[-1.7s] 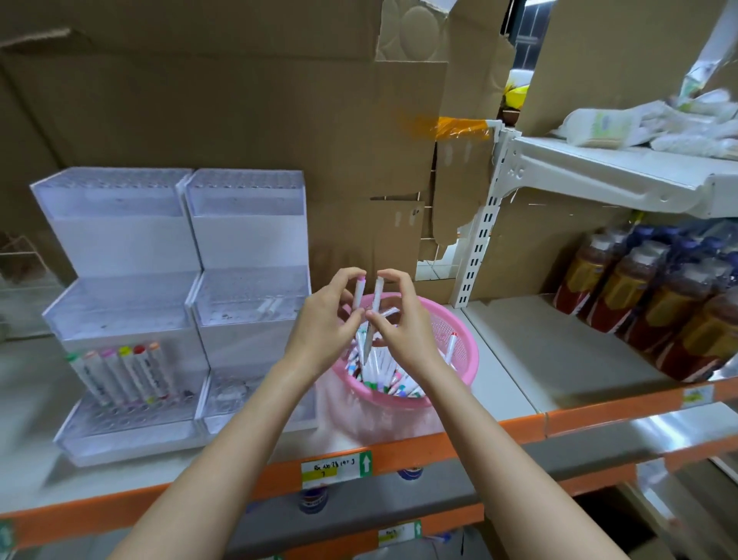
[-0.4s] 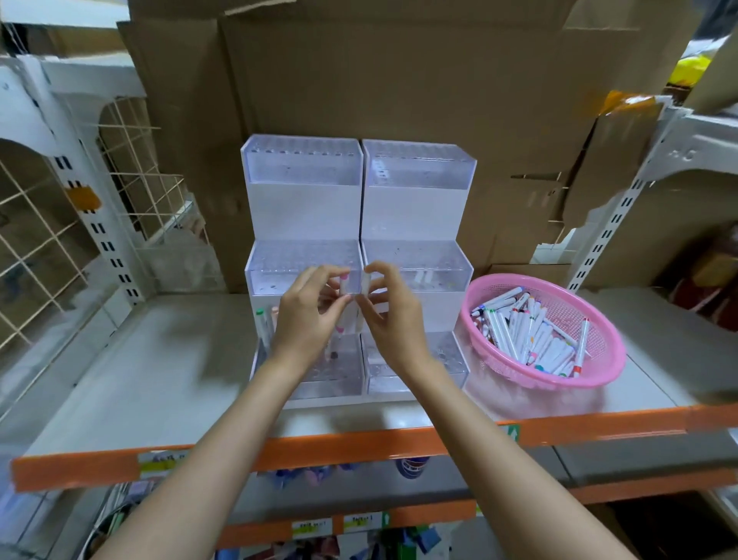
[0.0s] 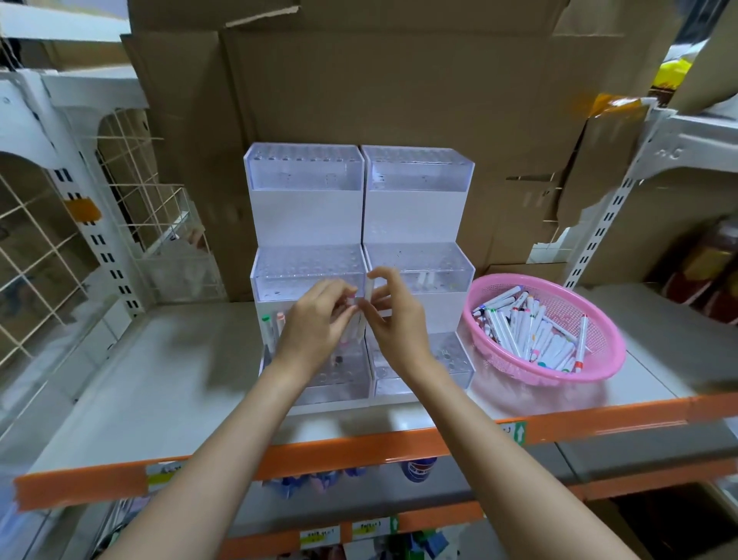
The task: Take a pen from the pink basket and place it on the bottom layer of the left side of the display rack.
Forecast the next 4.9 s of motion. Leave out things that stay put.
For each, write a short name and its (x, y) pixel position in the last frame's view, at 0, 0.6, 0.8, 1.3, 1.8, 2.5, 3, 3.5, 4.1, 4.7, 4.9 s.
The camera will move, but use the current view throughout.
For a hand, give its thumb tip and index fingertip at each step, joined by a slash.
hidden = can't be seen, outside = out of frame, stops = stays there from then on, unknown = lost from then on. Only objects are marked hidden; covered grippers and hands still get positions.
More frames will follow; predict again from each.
white pen with pale gray ends: (368, 303) (367, 304) (367, 305) (354, 328) (354, 337) (357, 330) stops
white pen with green ends: hidden hidden hidden hidden hidden hidden hidden hidden hidden (523, 305) (536, 291)
left hand: (356, 306)/(352, 296) (346, 321)/(345, 320) (341, 320)/(342, 315) (327, 326)/(340, 313) (333, 323)/(341, 311) (375, 312)/(368, 311) (512, 342)/(502, 335) (517, 327)/(502, 318) (507, 330)/(496, 306) (523, 311)/(530, 282) (536, 292)/(544, 266)
right hand: (361, 301)/(367, 279) (363, 304)/(368, 282) (362, 306)/(364, 283) (351, 307)/(357, 306) (350, 304)/(353, 305) (394, 314)/(404, 301) (522, 326)/(526, 300) (535, 333)/(545, 334) (530, 335)/(534, 325) (536, 309)/(536, 285) (536, 293)/(539, 263)

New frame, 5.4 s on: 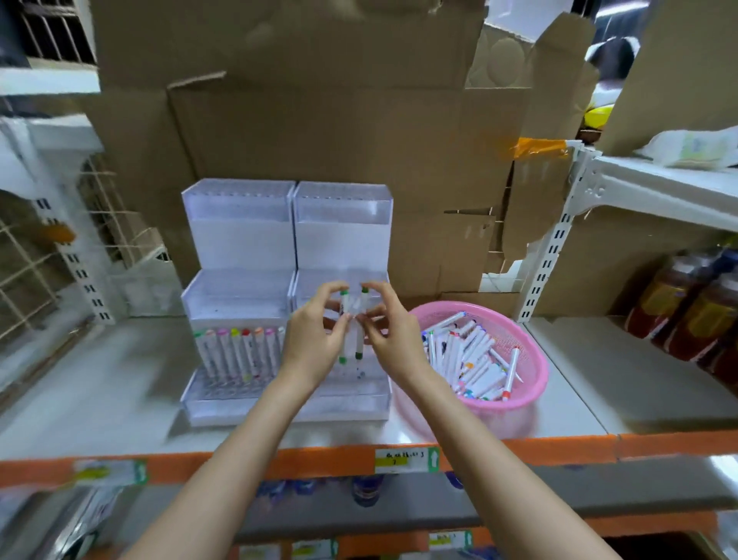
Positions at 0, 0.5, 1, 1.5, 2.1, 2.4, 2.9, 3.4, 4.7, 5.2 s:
white pen with green ends: (344, 327) (217, 332) (196, 336) (196, 346) (194, 349) (197, 354) (201, 359) (198, 365) stops
white pen with dark green ends: (362, 323) (263, 330) (231, 335) (216, 333) (216, 336) (215, 337) (217, 339) (212, 347) (211, 360) (209, 363)
left hand: (350, 314)/(349, 287) (217, 321)/(214, 297) (197, 326)/(189, 304) (193, 334)/(188, 315) (192, 332)/(183, 325) (190, 340)/(184, 336) (189, 351)/(189, 349) (181, 348)/(189, 337) (193, 349)/(202, 329) (339, 364)/(344, 341)
right hand: (360, 318)/(361, 287) (253, 326)/(253, 298) (220, 328)/(218, 304) (200, 325)/(204, 302) (201, 328)/(203, 305) (202, 330)/(202, 307) (207, 331)/(206, 309) (205, 332)/(202, 321) (208, 345)/(222, 330) (344, 357)/(359, 330)

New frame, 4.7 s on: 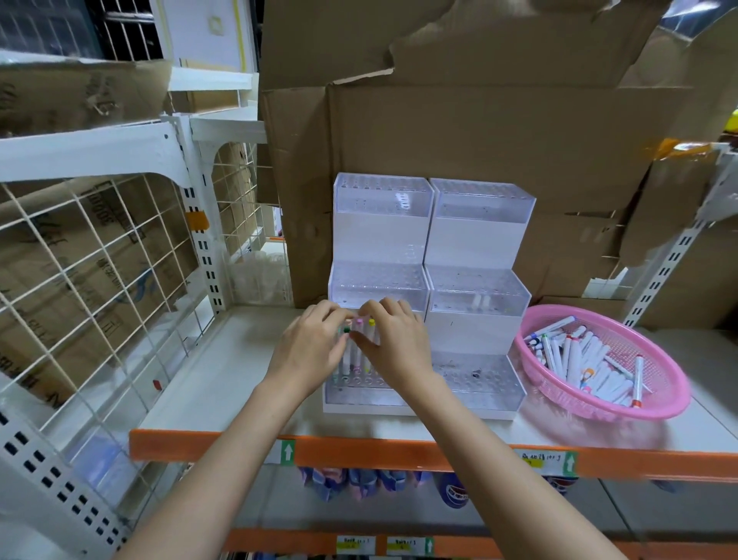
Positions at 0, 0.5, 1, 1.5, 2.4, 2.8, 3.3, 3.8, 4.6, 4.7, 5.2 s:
white pen with bright green ends: hidden hidden hidden hidden (566, 330) (545, 313) (402, 316) (360, 323) (356, 332) (355, 334) (357, 348)
white pen with pink ends: hidden hidden hidden hidden (602, 336) (571, 315) (438, 313) (384, 323) (369, 333) stops
left hand: (343, 336)/(351, 317) (487, 360)/(486, 338) (586, 370)/(575, 349) (555, 359)/(555, 349) (573, 338)/(582, 305) (559, 312)/(562, 282) (408, 304)/(408, 286) (370, 309)/(360, 298) (362, 319)/(353, 305) (362, 321)/(352, 311) (361, 339)/(355, 329)
right hand: (353, 333)/(366, 320) (493, 354)/(498, 328) (613, 373)/(616, 359) (578, 359)/(593, 365) (593, 333)/(595, 316) (558, 309)/(566, 290) (432, 305)/(434, 287) (378, 309)/(386, 297) (367, 314)/(376, 308) (367, 314)/(376, 307) (373, 319)/(379, 309)

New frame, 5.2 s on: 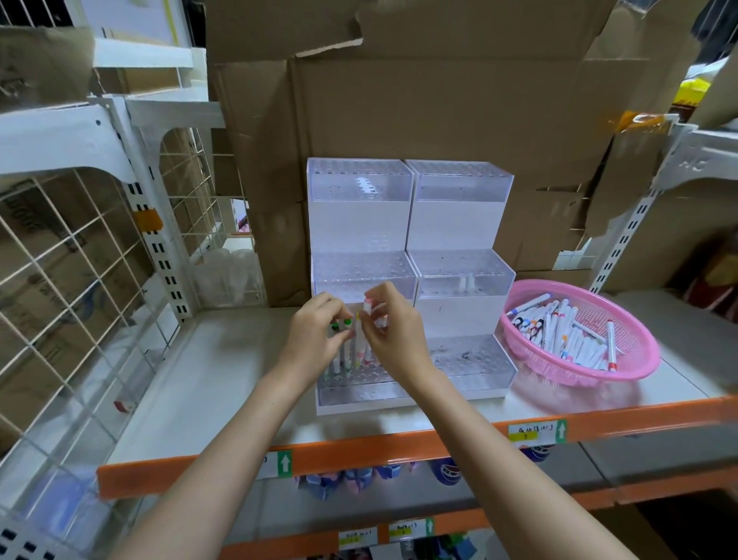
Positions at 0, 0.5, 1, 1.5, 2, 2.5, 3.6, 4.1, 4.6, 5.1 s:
white pen with pink ends: (364, 329) (364, 330) (361, 337) (361, 335) (361, 337) (359, 351) stops
left hand: (351, 334)/(344, 325) (348, 336)/(347, 323) (342, 338)/(345, 329) (339, 337)/(344, 329) (337, 337)/(344, 329) (338, 337)/(345, 326) (463, 332)/(459, 322) (566, 342)/(568, 331) (553, 329)/(561, 328) (561, 310)/(565, 283)
right hand: (362, 312)/(368, 302) (366, 310)/(365, 300) (364, 312)/(362, 304) (362, 310)/(369, 309) (364, 310)/(369, 309) (362, 326)/(366, 319) (475, 331)/(480, 301) (591, 344)/(590, 333) (554, 331)/(572, 336) (567, 305)/(564, 299)

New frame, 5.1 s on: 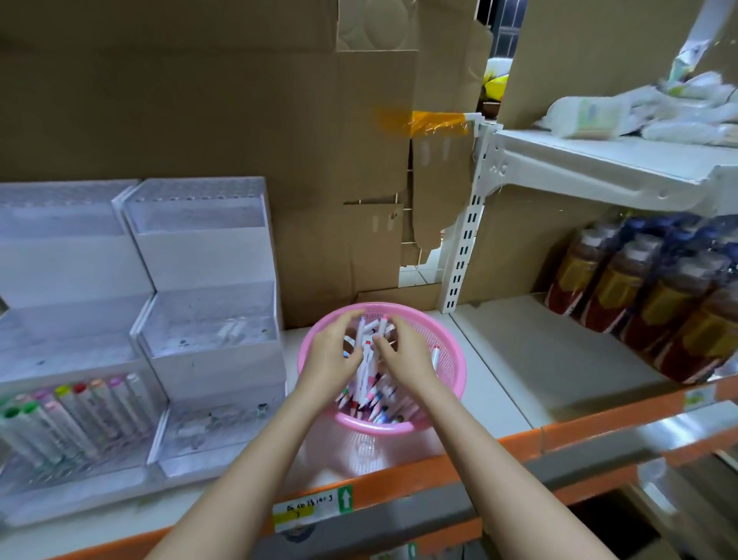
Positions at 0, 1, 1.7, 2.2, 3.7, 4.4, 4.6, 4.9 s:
white pen with lavender ends: (359, 341) (64, 383) (77, 392) (88, 404) (94, 416) (94, 424) stops
white pen with coral ends: (378, 343) (115, 371) (96, 392) (92, 393) (98, 408) (99, 407) (96, 408) (105, 418)
left hand: (359, 346)/(366, 313) (43, 370)/(25, 355) (54, 378)/(44, 368) (58, 389)/(53, 378) (44, 414)/(61, 400) (18, 427)/(45, 406) (16, 432)/(46, 406) (11, 436)/(49, 404)
right hand: (377, 336)/(379, 328) (90, 365)/(89, 342) (70, 376)/(70, 367) (57, 377)/(64, 367) (79, 387)/(71, 379) (85, 388)/(77, 380) (81, 387)/(70, 385) (91, 401)/(83, 402)

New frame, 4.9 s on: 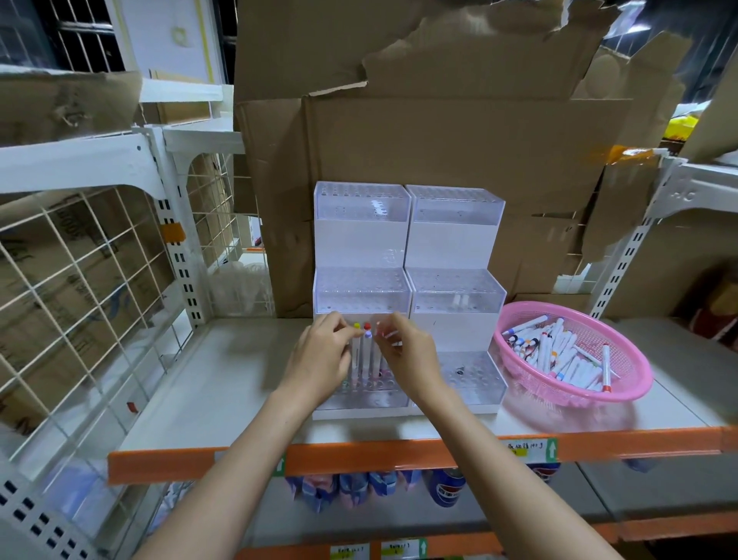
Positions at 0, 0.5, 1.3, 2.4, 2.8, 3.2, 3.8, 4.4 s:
white pen with red ends: hidden hidden hidden hidden hidden (553, 347) (541, 300) (397, 312)
white pen with orange-red ends: (607, 367) (607, 367) (607, 367) hidden hidden (593, 341) (567, 299) (425, 313)
left hand: (340, 350)/(361, 332) (349, 358)/(361, 334) (461, 365)/(454, 323) (560, 359)/(551, 351) (556, 342)/(550, 349) (554, 354)/(557, 358) (539, 299)/(556, 266) (402, 301)/(402, 279)
right hand: (380, 336)/(380, 335) (380, 336)/(383, 334) (473, 346)/(480, 322) (579, 355)/(576, 355) (577, 356)/(574, 352) (583, 351)/(582, 340) (555, 313)/(562, 270) (421, 315)/(424, 283)

